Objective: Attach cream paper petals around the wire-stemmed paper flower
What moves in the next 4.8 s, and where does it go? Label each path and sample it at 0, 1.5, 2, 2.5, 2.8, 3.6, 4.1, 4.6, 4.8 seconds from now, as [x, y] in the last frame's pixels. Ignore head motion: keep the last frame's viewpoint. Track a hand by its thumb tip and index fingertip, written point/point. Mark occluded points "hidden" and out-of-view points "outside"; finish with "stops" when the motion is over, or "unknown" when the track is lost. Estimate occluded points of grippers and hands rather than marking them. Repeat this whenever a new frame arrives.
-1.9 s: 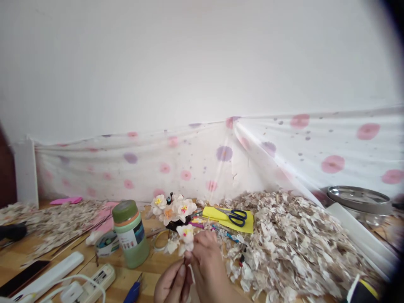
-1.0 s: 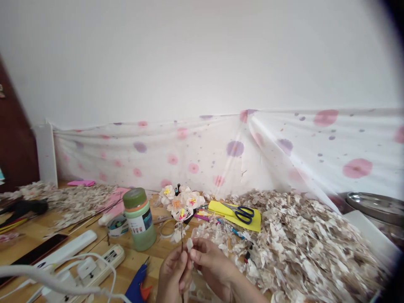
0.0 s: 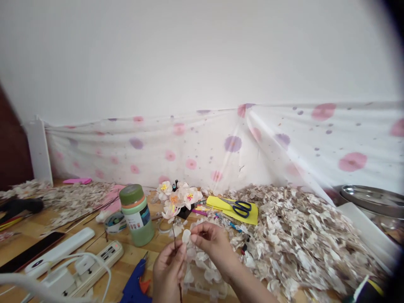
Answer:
wire-stemmed cream paper flower: [172, 215] [182, 214] [196, 218] [200, 220] [203, 220] [202, 220] [204, 220] [204, 222] [202, 222]
cream paper petal: [186, 236] [192, 235] [197, 227] [202, 224] [202, 224] hidden hidden hidden hidden
left hand: [184, 244]/[182, 244] [188, 243]/[194, 241] [198, 247]/[202, 242] [204, 254]/[208, 244] [207, 255]/[212, 249] [202, 252]/[205, 241] [202, 254]/[206, 242] [202, 258]/[207, 244] [199, 256]/[203, 241]
right hand: [189, 236]/[192, 236] [189, 241]/[193, 242] [199, 228]/[197, 236] [203, 226]/[201, 229] [203, 226]/[201, 227] [204, 223]/[203, 228] [206, 224]/[208, 226] stops

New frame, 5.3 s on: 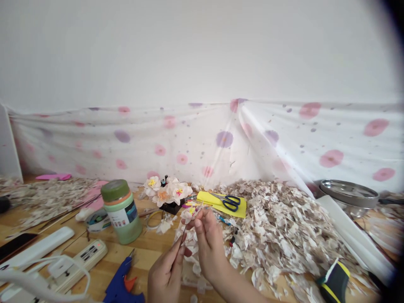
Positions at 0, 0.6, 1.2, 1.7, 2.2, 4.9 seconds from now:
wire-stemmed cream paper flower: [189, 215] [181, 214] [183, 215] [186, 218] [183, 219] [177, 221]
right hand: [198, 219]/[193, 224] [190, 223]/[189, 221] [190, 221]/[187, 225] [189, 223]/[191, 236] [183, 226]/[187, 235] [191, 244]/[183, 239]

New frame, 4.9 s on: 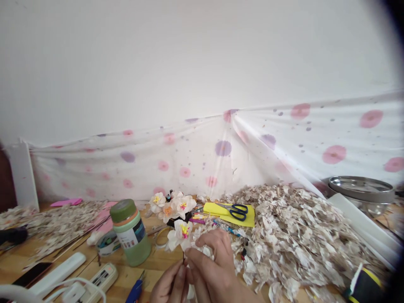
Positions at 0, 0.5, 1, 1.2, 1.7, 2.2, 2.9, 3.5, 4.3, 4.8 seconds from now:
wire-stemmed cream paper flower: [181, 236] [175, 238] [170, 240] [168, 239] [187, 241] [183, 235] [166, 229] [215, 272] [259, 300] outside
right hand: [196, 258]/[187, 254] [207, 257]/[197, 252] [264, 244]/[274, 242] [222, 229]/[219, 228] [190, 249]/[192, 270] [193, 259]/[195, 275] [242, 229]/[234, 230] outside/[265, 286] outside/[259, 299] unknown

